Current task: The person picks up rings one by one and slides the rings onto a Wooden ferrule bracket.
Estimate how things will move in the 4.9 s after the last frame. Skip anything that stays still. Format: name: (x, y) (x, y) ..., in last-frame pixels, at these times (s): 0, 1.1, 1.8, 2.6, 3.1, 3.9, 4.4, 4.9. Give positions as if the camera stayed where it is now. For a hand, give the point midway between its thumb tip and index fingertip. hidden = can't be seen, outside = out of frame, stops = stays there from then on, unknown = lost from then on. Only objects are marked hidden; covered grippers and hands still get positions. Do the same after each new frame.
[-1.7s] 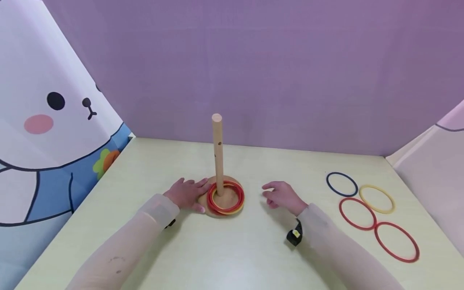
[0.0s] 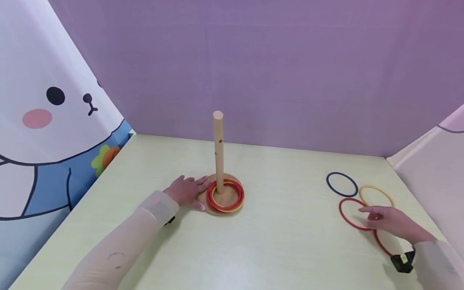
red plastic ring: (396, 241) (396, 243) (396, 242) (384, 249) (369, 248) (346, 239) (328, 226) (311, 215)
right hand: (362, 218) (380, 225) (379, 227) (383, 234) (375, 239) (356, 233) (338, 222) (321, 210)

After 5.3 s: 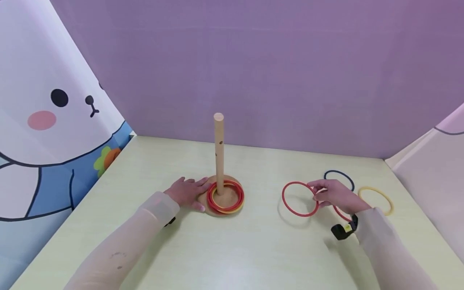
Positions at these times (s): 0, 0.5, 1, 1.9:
red plastic ring: (300, 199) (290, 185) (282, 170) (260, 143)
right hand: (310, 192) (299, 177) (291, 161) (273, 137)

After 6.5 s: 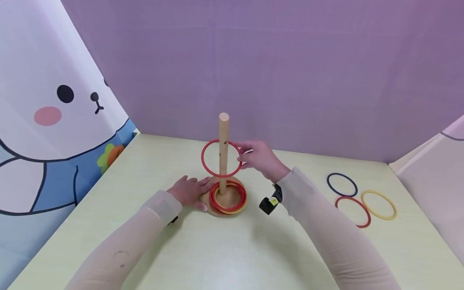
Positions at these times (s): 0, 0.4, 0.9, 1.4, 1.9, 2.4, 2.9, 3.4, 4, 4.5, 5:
red plastic ring: (222, 159) (222, 160) (221, 168) (223, 176) (224, 187) (225, 193) stops
right hand: (232, 151) (234, 153) (232, 162) (234, 170) (234, 180) (235, 184) (237, 185) (246, 187) (307, 196) (355, 207) (365, 210)

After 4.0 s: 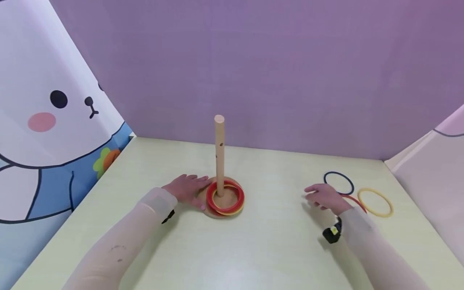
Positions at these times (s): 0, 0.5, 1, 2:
right hand: (304, 195) (352, 205) (361, 208) (360, 211)

